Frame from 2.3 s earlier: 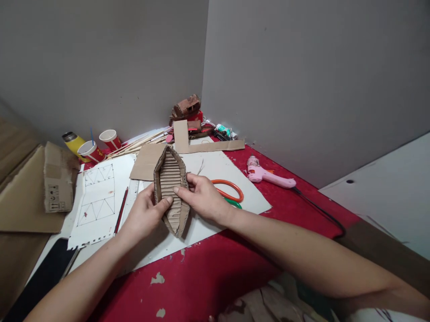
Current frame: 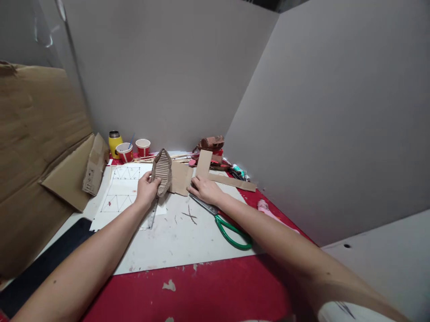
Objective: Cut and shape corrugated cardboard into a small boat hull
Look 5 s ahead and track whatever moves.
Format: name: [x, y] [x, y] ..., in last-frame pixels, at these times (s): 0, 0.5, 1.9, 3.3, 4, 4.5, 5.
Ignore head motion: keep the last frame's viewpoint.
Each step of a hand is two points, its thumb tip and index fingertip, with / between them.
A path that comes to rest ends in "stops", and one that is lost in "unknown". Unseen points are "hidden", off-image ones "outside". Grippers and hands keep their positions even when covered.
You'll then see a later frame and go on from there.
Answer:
corrugated cardboard boat hull: [161, 173] [145, 150] [174, 189] [201, 232] [202, 227] stops
left hand: [162, 178]/[160, 174] [150, 160]/[146, 156] [169, 198]/[166, 189] [190, 218]/[190, 218] [203, 245]/[207, 241] [206, 242]/[208, 240] [206, 237]/[207, 241]

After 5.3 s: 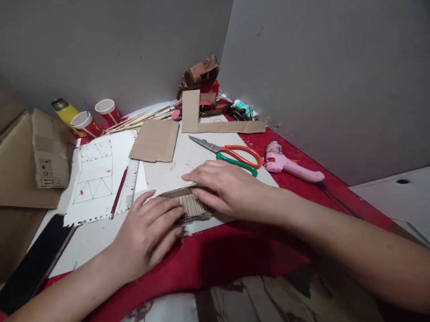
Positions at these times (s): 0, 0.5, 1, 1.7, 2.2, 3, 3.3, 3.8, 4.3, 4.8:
corrugated cardboard boat hull: [184, 204] [180, 193] [187, 219] [195, 226] [199, 231] [200, 234] [200, 234] [200, 236] [187, 211] [186, 210]
left hand: [177, 228]/[186, 212] [136, 189]/[130, 174] [174, 191]/[176, 179] [181, 191]/[180, 192] [180, 198]/[184, 194] [182, 202]/[186, 196] [182, 203]/[187, 194] [183, 203]/[187, 197] [167, 179]/[167, 179] [172, 182]/[167, 177]
right hand: [194, 193]/[183, 184] [192, 183]/[192, 188] [185, 191]/[177, 181] [185, 192]/[180, 193] [188, 188]/[182, 191] [190, 191]/[183, 195] [191, 191]/[181, 193] [190, 193]/[183, 198] [191, 181]/[186, 170] [195, 199]/[184, 198]

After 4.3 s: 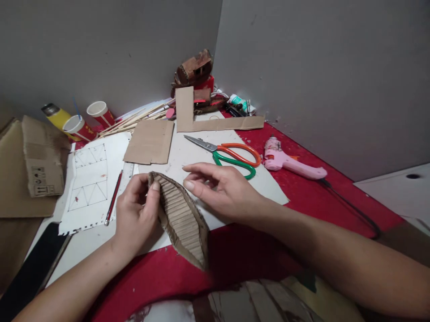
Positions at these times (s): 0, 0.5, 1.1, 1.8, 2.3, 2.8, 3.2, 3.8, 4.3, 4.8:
corrugated cardboard boat hull: [179, 217] [180, 216] [173, 199] [174, 169] [172, 248] [170, 241] [172, 243] [170, 245] stops
left hand: [158, 185]/[159, 185] [165, 187]/[160, 181] [151, 179]/[145, 174] [128, 183]/[115, 150] [183, 212]/[189, 208] [180, 204]/[178, 205] [180, 206]/[181, 208] [178, 207]/[180, 210] [180, 204]/[183, 211] [181, 203]/[184, 212]
right hand: [183, 186]/[179, 174] [190, 203]/[178, 203] [182, 188]/[174, 178] [206, 161]/[197, 155] [190, 204]/[184, 207] [188, 191]/[181, 189] [184, 192]/[181, 191] [183, 193]/[178, 197] [184, 195]/[183, 200] [183, 201]/[190, 208]

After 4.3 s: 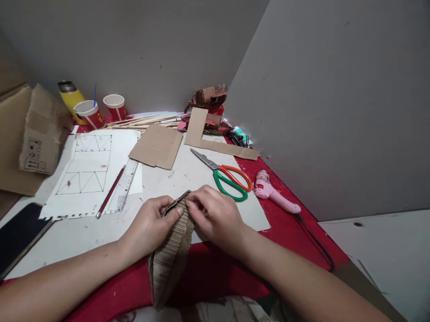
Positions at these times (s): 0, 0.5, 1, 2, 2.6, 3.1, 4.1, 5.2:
corrugated cardboard boat hull: [171, 248] [171, 250] [173, 245] [177, 247] [179, 245] [180, 247] [186, 208] [198, 187]
left hand: [186, 208]/[185, 216] [187, 207]/[186, 217] [185, 205]/[190, 203] [189, 209]/[192, 213] [188, 209]/[189, 214] [190, 209]/[191, 214] [188, 209]/[188, 201] [188, 205]/[183, 197]
right hand: [191, 201]/[189, 205] [188, 206]/[194, 214] [191, 199]/[190, 195] [191, 200]/[190, 194] [188, 199]/[195, 211] [190, 196]/[194, 210] [190, 192]/[191, 189] [200, 183]/[203, 171]

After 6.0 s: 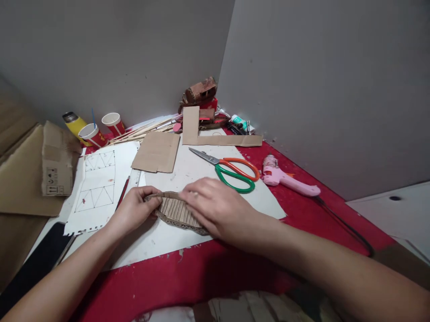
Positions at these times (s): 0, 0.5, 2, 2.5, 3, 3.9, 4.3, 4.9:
corrugated cardboard boat hull: [179, 212] [169, 209] [173, 210] [177, 209] [172, 210] [172, 211] [175, 211] [176, 211]
left hand: [165, 199]/[166, 202] [163, 203]/[165, 206] [179, 234]/[186, 221] [182, 224]/[189, 220] [182, 226]/[188, 224] [176, 224]/[180, 228] [173, 227]/[177, 229] [176, 228]/[179, 230]
right hand: [189, 208]/[178, 200] [176, 220]/[165, 221] [198, 229]/[191, 223] [200, 224]/[207, 230] [199, 223]/[194, 222] [187, 224]/[187, 219] [185, 229]/[185, 218] [190, 233]/[193, 230]

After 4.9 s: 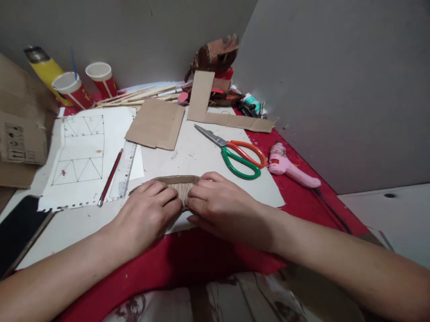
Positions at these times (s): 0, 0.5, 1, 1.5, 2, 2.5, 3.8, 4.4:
corrugated cardboard boat hull: [176, 192] [175, 168] [179, 215] [184, 208] [185, 208] [187, 205] [189, 224] [186, 217]
left hand: [175, 210]/[178, 212] [175, 194]/[184, 180] [196, 177]/[189, 146] [196, 175]/[198, 170] [196, 178]/[196, 171] [196, 174]/[194, 163] [199, 173]/[196, 190] [191, 168]/[191, 171]
right hand: [191, 216]/[193, 213] [199, 168]/[196, 162] [196, 184]/[191, 176] [197, 172]/[197, 179] [198, 168]/[198, 178] [201, 165]/[203, 177] [198, 171]/[194, 179] [193, 175]/[188, 183]

